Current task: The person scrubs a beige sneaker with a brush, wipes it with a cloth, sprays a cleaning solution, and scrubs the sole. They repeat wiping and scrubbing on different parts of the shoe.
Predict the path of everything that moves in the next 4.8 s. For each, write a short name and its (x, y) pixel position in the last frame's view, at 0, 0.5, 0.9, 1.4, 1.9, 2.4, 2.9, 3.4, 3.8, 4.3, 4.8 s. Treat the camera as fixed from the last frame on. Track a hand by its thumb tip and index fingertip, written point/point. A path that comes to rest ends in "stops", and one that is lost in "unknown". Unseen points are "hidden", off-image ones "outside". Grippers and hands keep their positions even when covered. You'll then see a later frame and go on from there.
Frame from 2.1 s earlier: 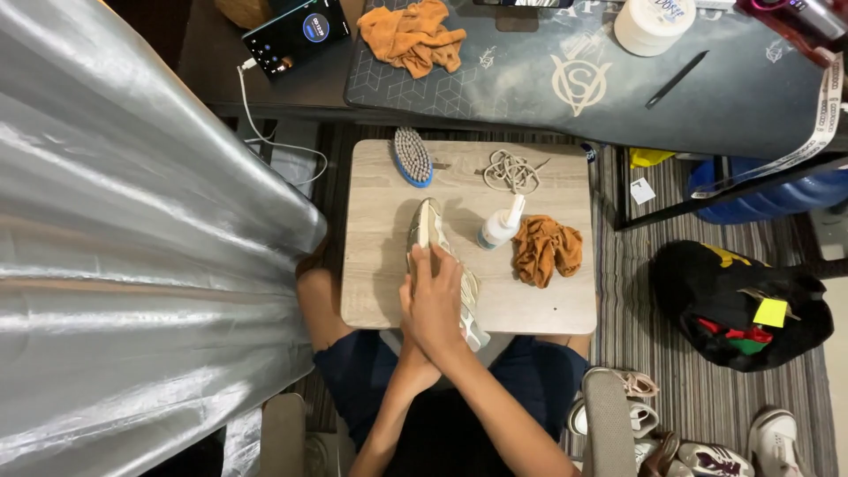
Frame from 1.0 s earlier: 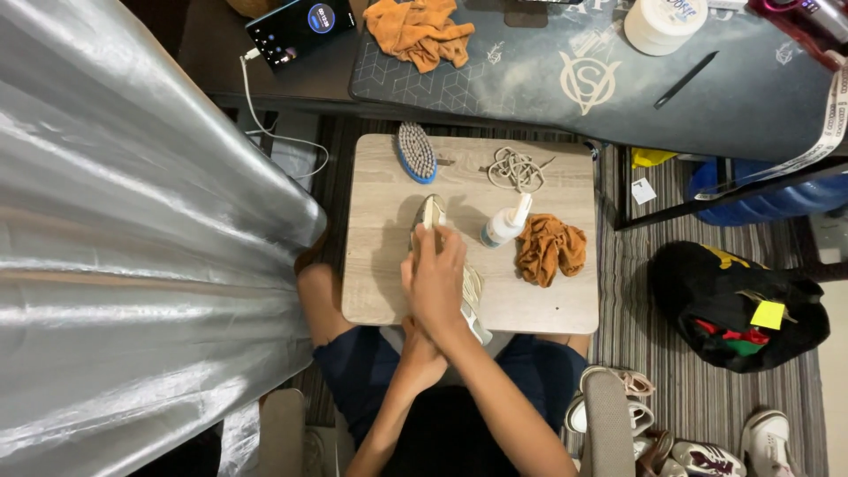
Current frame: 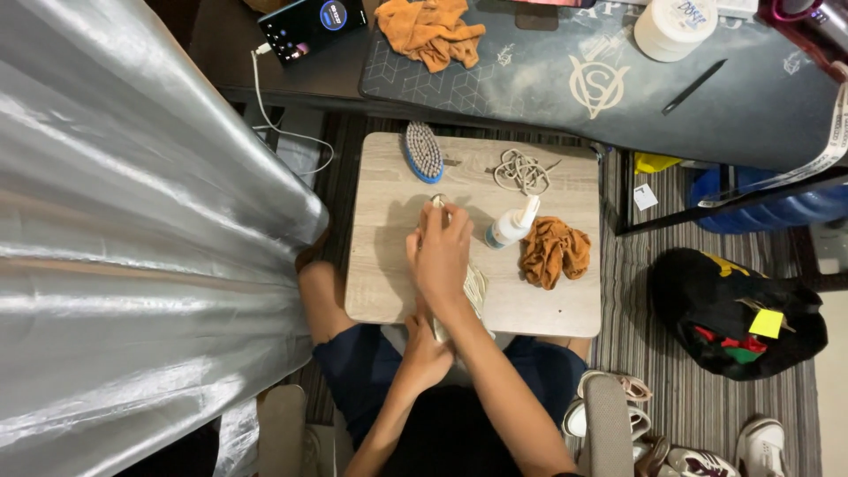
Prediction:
beige sneaker: (453, 278) (453, 272) (451, 275) (451, 275) (453, 274) (436, 277) (447, 272) (430, 281) (445, 274) (430, 274) (448, 270)
wooden brush with yellow bristles: (445, 219) (445, 237) (441, 235) (451, 222) (445, 237) (451, 199) (441, 242) (441, 242) (440, 242) (446, 176) (437, 231)
left hand: (455, 341)/(426, 294) (455, 341)/(438, 296) (452, 345)/(431, 298) (456, 337)/(418, 290) (453, 342)/(452, 319) (461, 333)/(417, 290) (463, 337)/(428, 296) (458, 330)/(414, 290) (454, 336)/(423, 290) (459, 327)/(413, 290) (450, 341)/(421, 285)
right hand: (421, 236)/(430, 210) (422, 250)/(428, 222) (418, 252)/(423, 226) (425, 237)/(433, 209) (418, 252)/(426, 223) (428, 215)/(433, 188) (417, 260)/(420, 232) (424, 210)/(426, 188) (411, 260)/(416, 233) (424, 191)/(428, 169) (414, 245)/(416, 220)

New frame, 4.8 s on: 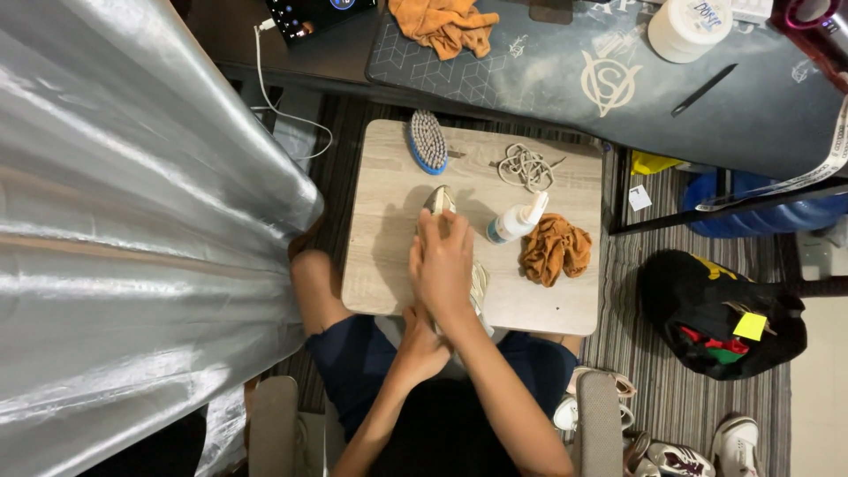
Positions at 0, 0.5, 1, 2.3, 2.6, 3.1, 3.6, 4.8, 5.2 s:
beige sneaker: (453, 268) (434, 273) (451, 269) (437, 275) (434, 273) (449, 267) (435, 274) (440, 272) (452, 272)
wooden brush with yellow bristles: (444, 228) (444, 234) (444, 241) (449, 188) (454, 184) (449, 252) (453, 180) (456, 215) (446, 241)
left hand: (453, 339)/(425, 282) (465, 327)/(417, 287) (464, 340)/(435, 284) (464, 332)/(420, 287) (466, 329)/(419, 284) (472, 334)/(431, 278) (467, 331)/(417, 285) (462, 331)/(415, 286) (472, 339)/(425, 276)
right hand: (420, 241)/(423, 216) (427, 192)/(433, 169) (419, 252)/(425, 225) (425, 208)/(432, 187) (433, 200)/(436, 177) (424, 266)/(425, 243) (430, 197)/(433, 176) (436, 225)/(436, 201) (425, 252)/(424, 232)

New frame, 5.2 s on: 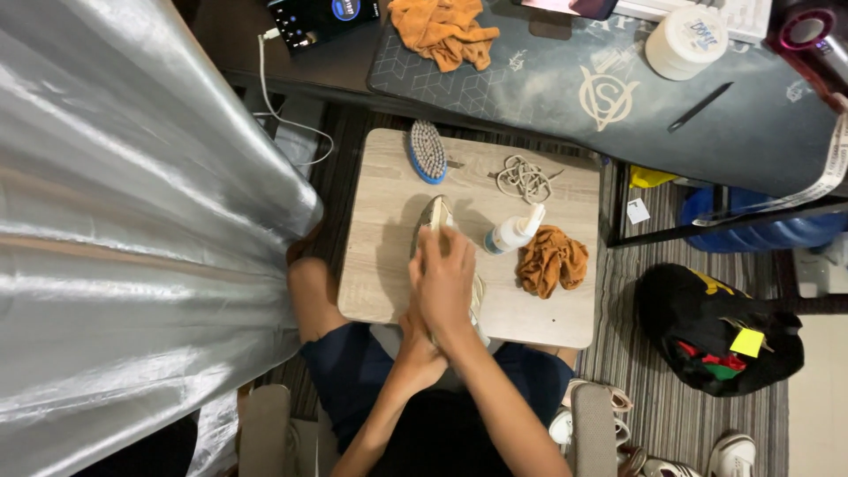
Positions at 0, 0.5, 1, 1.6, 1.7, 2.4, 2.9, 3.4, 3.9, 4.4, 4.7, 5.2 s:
left hand: (467, 343)/(422, 278) (464, 332)/(415, 289) (461, 341)/(418, 288) (466, 332)/(417, 289) (462, 335)/(417, 289) (466, 332)/(417, 288) (457, 342)/(445, 294) (464, 335)/(418, 290) (462, 334)/(427, 283) stops
right hand: (422, 254)/(423, 234) (429, 197)/(433, 181) (428, 228)/(426, 213) (427, 193)/(427, 174) (422, 219)/(422, 197) (426, 180)/(430, 175) (421, 250)/(425, 224) (427, 197)/(434, 181) (426, 232)/(433, 211) (427, 228)/(434, 209) (433, 176)/(435, 169) (424, 257)/(431, 231)

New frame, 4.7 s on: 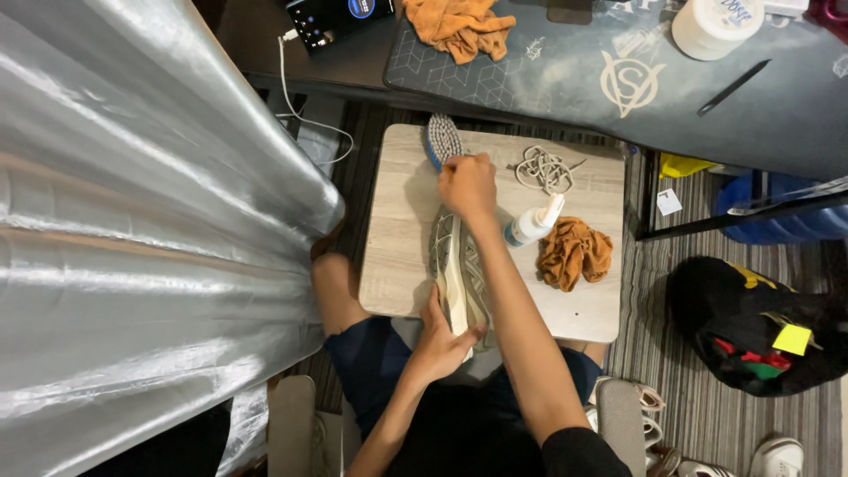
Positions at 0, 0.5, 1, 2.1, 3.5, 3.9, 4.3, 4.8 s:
beige sneaker: (457, 269) (464, 266) (453, 266) (456, 271) (417, 300) stops
wooden brush with yellow bristles: hidden (461, 245) hidden hidden (472, 271) (466, 274) (435, 288) (450, 277)
left hand: (484, 326)/(434, 285) (473, 337)/(438, 281) (482, 326)/(431, 286) (486, 329)/(434, 289) (405, 318)/(380, 314) stops
right hand: (445, 174)/(447, 167) (435, 255)/(441, 229) (446, 169)/(445, 166) (445, 177)/(447, 164) (464, 258)/(480, 237) (455, 266)/(459, 243) (419, 292)/(417, 270) (434, 275)/(437, 254)

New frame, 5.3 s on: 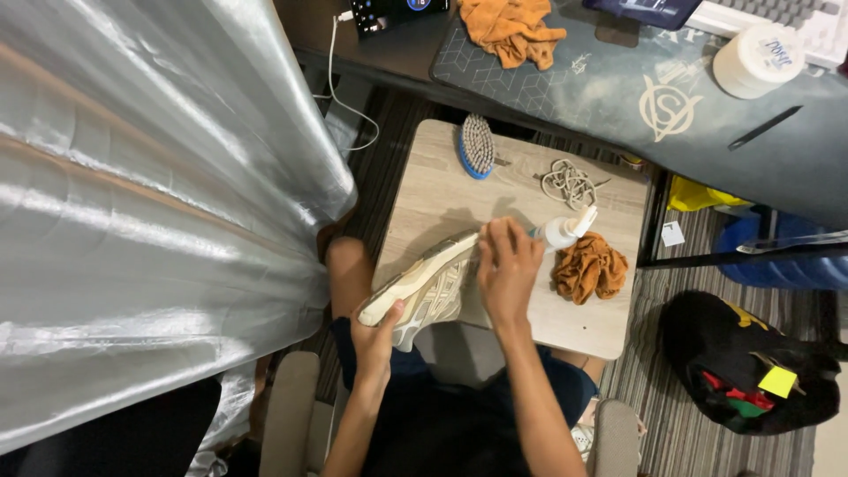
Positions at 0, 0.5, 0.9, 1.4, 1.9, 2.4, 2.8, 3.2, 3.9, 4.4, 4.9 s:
beige sneaker: (427, 285) (425, 287) (424, 279) (438, 283) (445, 278) (441, 285) (427, 293) (421, 296) (422, 288) stops
wooden brush with yellow bristles: (510, 241) (517, 272) (523, 294) (528, 318) (538, 312) stops
crumpled orange cloth: (590, 268) (590, 268) (590, 268) (590, 268) (590, 268) (586, 283) (509, 251) (490, 248) (427, 281) (486, 260) (461, 268)
left hand: (423, 290)/(387, 289) (420, 293)/(382, 290) (421, 296)/(385, 293) (421, 290)/(395, 285) (430, 293)/(398, 280) (443, 301)/(404, 284) (426, 313)/(387, 301) (428, 317)/(388, 300) (437, 321)/(402, 286) (435, 313)/(394, 285) (433, 313)/(388, 290)
right hand: (481, 240)/(489, 222) (468, 249)/(473, 229) (430, 276)/(429, 258) (552, 309)/(544, 296) (573, 298)/(600, 298) (586, 290)/(596, 286) (511, 259)/(523, 246) (491, 264)/(507, 242) (437, 303)/(435, 287) (488, 280)/(496, 259) (475, 282)/(470, 262)

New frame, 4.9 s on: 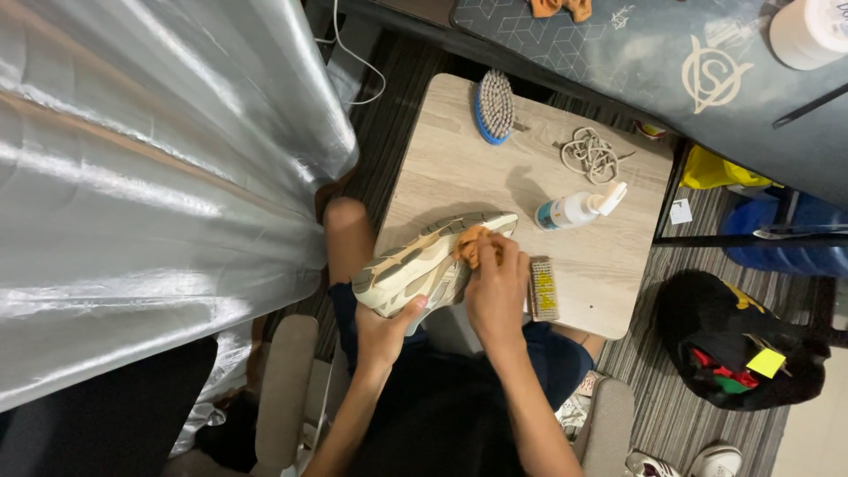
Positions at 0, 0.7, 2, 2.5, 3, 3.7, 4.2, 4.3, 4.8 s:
beige sneaker: (428, 265) (432, 264) (431, 271) (436, 269) (440, 265) (414, 266) (403, 265) (401, 265) (410, 267)
crumpled orange cloth: (470, 246) (423, 297) (458, 285) (458, 283) (511, 255) (514, 255) (472, 249) (466, 249) (496, 268)
left hand: (439, 292)/(391, 264) (434, 298)/(399, 263) (453, 313)/(403, 273) (456, 312)/(411, 272) (443, 297)/(398, 263) (386, 265)/(364, 261) (407, 269)/(367, 253) (408, 268)/(369, 254) (401, 266)/(364, 252)
right hand: (484, 261)/(481, 240) (436, 312)/(422, 296) (468, 300)/(454, 270) (460, 308)/(461, 273) (511, 279)/(534, 243) (515, 274)/(519, 243) (473, 254)/(466, 241) (463, 255)/(457, 243) (501, 261)/(499, 246)

